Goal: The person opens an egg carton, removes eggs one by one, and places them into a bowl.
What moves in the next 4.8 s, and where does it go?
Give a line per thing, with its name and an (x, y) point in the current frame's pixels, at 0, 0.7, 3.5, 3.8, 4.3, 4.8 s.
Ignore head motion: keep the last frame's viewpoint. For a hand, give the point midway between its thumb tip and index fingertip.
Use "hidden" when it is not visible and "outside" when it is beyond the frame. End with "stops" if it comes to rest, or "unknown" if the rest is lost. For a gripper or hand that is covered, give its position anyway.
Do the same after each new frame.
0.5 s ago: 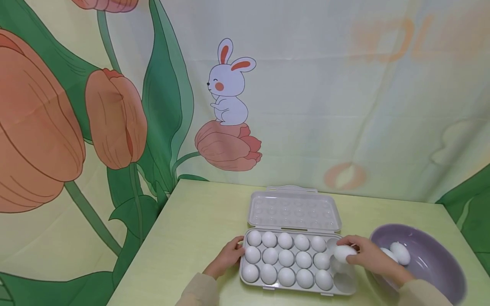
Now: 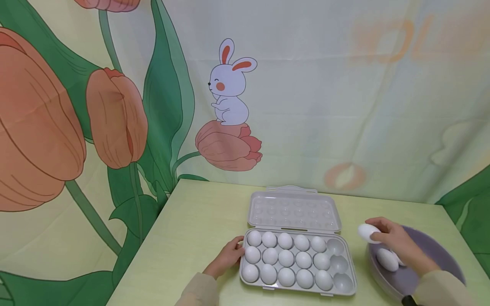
white egg: (369, 233) (406, 233) hidden (409, 262) stops
right hand: (348, 219) (381, 221) unknown

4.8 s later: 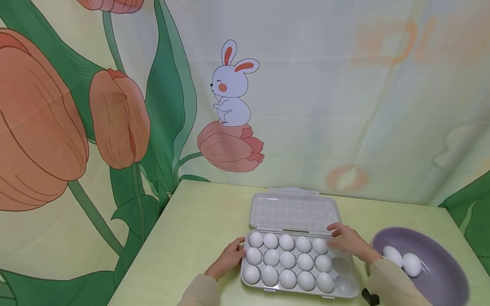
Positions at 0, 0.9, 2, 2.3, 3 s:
white egg: (320, 246) (319, 245) (323, 226) (332, 219) (375, 221)
right hand: (313, 227) (304, 235) (308, 218) (316, 210) (353, 209)

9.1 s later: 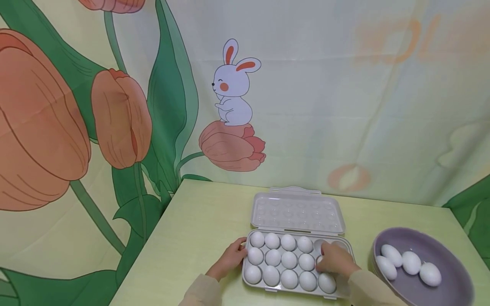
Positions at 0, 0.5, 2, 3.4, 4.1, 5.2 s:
white egg: (322, 262) (327, 252) (398, 238) (411, 271) (407, 274) (408, 278)
right hand: (307, 251) (311, 239) (375, 222) (385, 254) (381, 256) (386, 258)

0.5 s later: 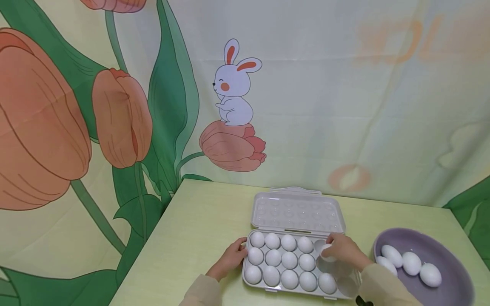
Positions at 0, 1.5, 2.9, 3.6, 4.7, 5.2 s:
white egg: (328, 252) (399, 238) (411, 271) (408, 274) (409, 278) (409, 278)
right hand: (311, 240) (375, 222) (385, 254) (382, 256) (386, 259) (362, 237)

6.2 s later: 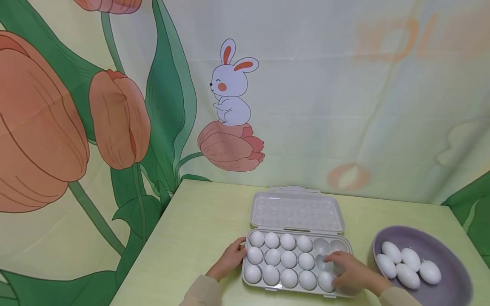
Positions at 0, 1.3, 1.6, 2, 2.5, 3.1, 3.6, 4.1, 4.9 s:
white egg: (326, 281) (329, 262) (339, 250) (361, 238) (393, 241) (418, 242) (421, 241) (419, 241) hidden
right hand: (314, 260) (314, 250) (321, 238) (339, 227) (368, 229) (393, 232) (398, 232) (399, 232) unknown

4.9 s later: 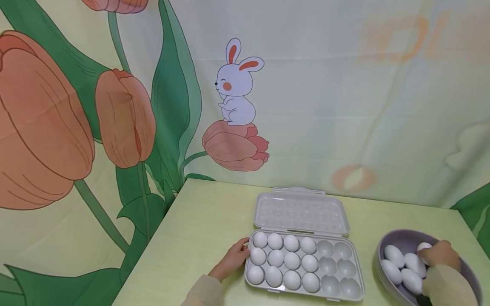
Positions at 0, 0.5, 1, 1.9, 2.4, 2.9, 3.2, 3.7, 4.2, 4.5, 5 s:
white egg: (308, 245) (308, 245) (308, 245) (308, 245) (308, 245) (307, 244) (307, 244) (314, 229) (350, 217) (379, 218) (405, 232)

